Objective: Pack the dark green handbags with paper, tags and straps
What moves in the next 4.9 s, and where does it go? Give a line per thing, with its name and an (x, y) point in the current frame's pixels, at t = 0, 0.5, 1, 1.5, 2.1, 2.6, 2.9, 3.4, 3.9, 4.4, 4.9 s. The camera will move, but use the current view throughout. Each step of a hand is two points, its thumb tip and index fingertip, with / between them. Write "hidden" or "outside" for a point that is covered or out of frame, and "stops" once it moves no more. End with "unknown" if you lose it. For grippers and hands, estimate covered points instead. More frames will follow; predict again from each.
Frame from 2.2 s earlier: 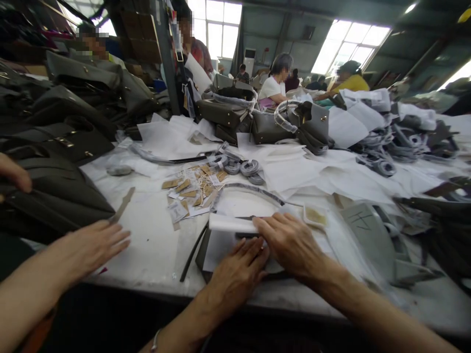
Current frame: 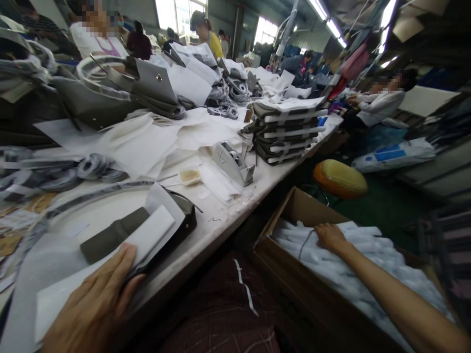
dark green handbag with paper wrap: hidden (117, 250) (113, 253) (115, 254) (116, 256) (114, 254) (109, 260) (102, 260) (101, 260) (98, 262) (98, 261)
flat white foam pad: hidden (121, 257) (132, 246) (123, 249) (121, 259) (113, 263) (100, 272) (94, 270) (94, 271) (93, 272) (96, 270)
white foam roll: hidden hidden (194, 250) (143, 275) (81, 323) outside stops
translucent paper strip: hidden hidden hidden hidden hidden hidden hidden hidden hidden (220, 184) (234, 184)

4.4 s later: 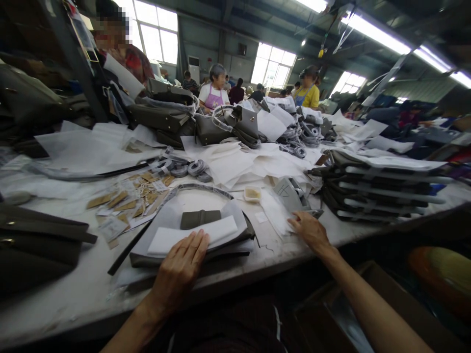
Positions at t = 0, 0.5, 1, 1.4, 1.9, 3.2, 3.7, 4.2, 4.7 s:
translucent paper strip: (278, 214) (295, 220) (280, 236) (227, 247) (236, 244) (212, 201) (208, 234) (226, 241) (225, 247)
left hand: (195, 254)/(209, 237) (196, 255)/(209, 239) (199, 257)/(209, 241) (199, 259)/(209, 241) (203, 259)/(216, 247) (195, 258)/(206, 239) (197, 257)/(210, 237) (194, 257)/(204, 235) (211, 255)/(226, 238)
right hand: (290, 222)/(291, 222) (305, 230)/(307, 234) (271, 209)/(275, 213) (209, 196)/(212, 182) (213, 172)/(213, 169) (214, 213)/(215, 213) (232, 253)/(224, 237) (231, 240)/(226, 226) (224, 262)/(218, 231)

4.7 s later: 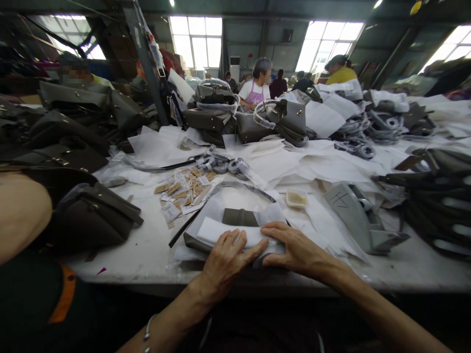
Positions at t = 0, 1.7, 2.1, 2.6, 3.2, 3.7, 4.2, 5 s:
dark green handbag with paper wrap: (238, 231) (212, 232) (218, 227) (226, 218) (230, 216) (237, 218) stops
flat white foam pad: (237, 235) (195, 232) (194, 219) (225, 222) (231, 220) (237, 223) stops
translucent paper strip: (265, 249) (215, 228) (210, 240) (257, 243) (263, 240) (273, 249) (268, 223) (267, 223)
left hand: (251, 254)/(268, 241) (184, 257)/(196, 247) (192, 238)/(207, 225) (237, 244)/(254, 232) (259, 226)/(263, 223) (265, 245)/(273, 233) (266, 242)/(274, 232) (267, 243)/(273, 237)

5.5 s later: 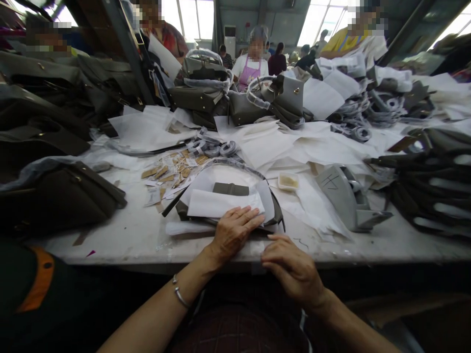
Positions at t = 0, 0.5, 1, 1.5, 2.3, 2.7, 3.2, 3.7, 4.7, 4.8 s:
dark green handbag with paper wrap: (229, 202) (230, 201) (230, 198) (229, 201) (231, 201) (229, 200) (228, 198) (229, 200) (238, 207) (230, 208)
flat white foam pad: (226, 205) (226, 204) (226, 201) (227, 203) (227, 204) (226, 203) (222, 202) (224, 204) (237, 206) (235, 207)
piece of clear tape: (257, 257) (257, 257) (257, 257) (257, 257) (263, 236) (252, 207) (251, 202) (255, 204) hidden hidden
left hand: (254, 225)/(264, 218) (254, 222)/(264, 217) (256, 224)/(265, 218) (254, 223)/(264, 218) (254, 224)/(263, 218) (250, 229)/(250, 194) (252, 227)/(252, 195) (260, 234)/(262, 217) (268, 241)/(260, 225) (269, 240)/(256, 224)
right hand: (264, 269)/(260, 273) (266, 171)/(261, 151) (255, 198)/(250, 183) (275, 266)/(260, 253) (268, 233)/(257, 233) (257, 208)/(253, 209) (254, 204)/(252, 206) (254, 202)/(257, 203) unknown

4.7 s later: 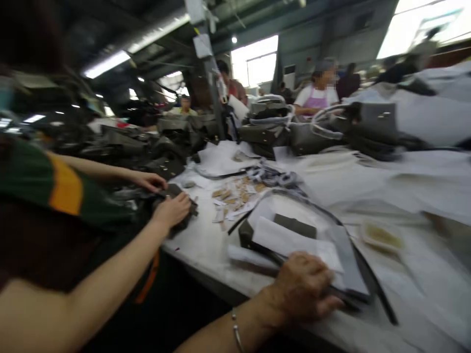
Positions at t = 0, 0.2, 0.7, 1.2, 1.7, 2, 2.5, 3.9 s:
dark green handbag with paper wrap: (298, 247) (288, 245) (295, 246) (287, 238) (286, 238) (287, 238) (287, 240) (295, 259)
flat white foam pad: (297, 245) (293, 246) (294, 246) (284, 240) (283, 241) (283, 241) (284, 240) (301, 263)
translucent paper strip: (331, 255) (320, 251) (325, 253) (323, 250) (322, 252) (322, 253) (322, 249) (334, 269)
piece of clear tape: hidden hidden hidden (333, 264) (321, 250) (322, 254) (323, 252) hidden
left hand: (344, 311)/(330, 281) (345, 310)/(322, 277) (346, 311)/(329, 279) (331, 292)/(332, 272) (330, 290)/(333, 270) (331, 290)/(333, 271) (332, 293)/(333, 271) (255, 263)/(256, 255)

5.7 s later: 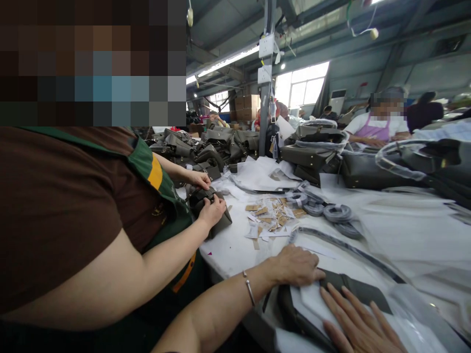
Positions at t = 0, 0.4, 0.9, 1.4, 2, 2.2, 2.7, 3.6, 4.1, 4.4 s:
dark green handbag with paper wrap: (350, 312) (357, 316) (362, 318) (363, 313) (361, 305) (364, 308) (366, 306) (348, 299) (338, 285) (337, 279)
flat white foam pad: hidden (362, 317) (368, 321) (367, 319) (366, 312) (364, 313) (366, 308) (352, 303) (336, 271) (333, 263)
white foam roll: (294, 343) (294, 343) (307, 349) hidden hidden hidden hidden hidden hidden hidden
translucent paper strip: (408, 324) (429, 348) (437, 352) (434, 346) (430, 343) (433, 344) outside (433, 346) (401, 289) (388, 282)
left hand: (327, 277)/(311, 267) (325, 259)/(315, 259) outside/(301, 335) (303, 318)/(324, 312) (303, 310)/(322, 302) (303, 316)/(319, 302) (306, 307)/(325, 297) (304, 309)/(319, 299) (296, 294)/(298, 271) (299, 291)/(298, 268)

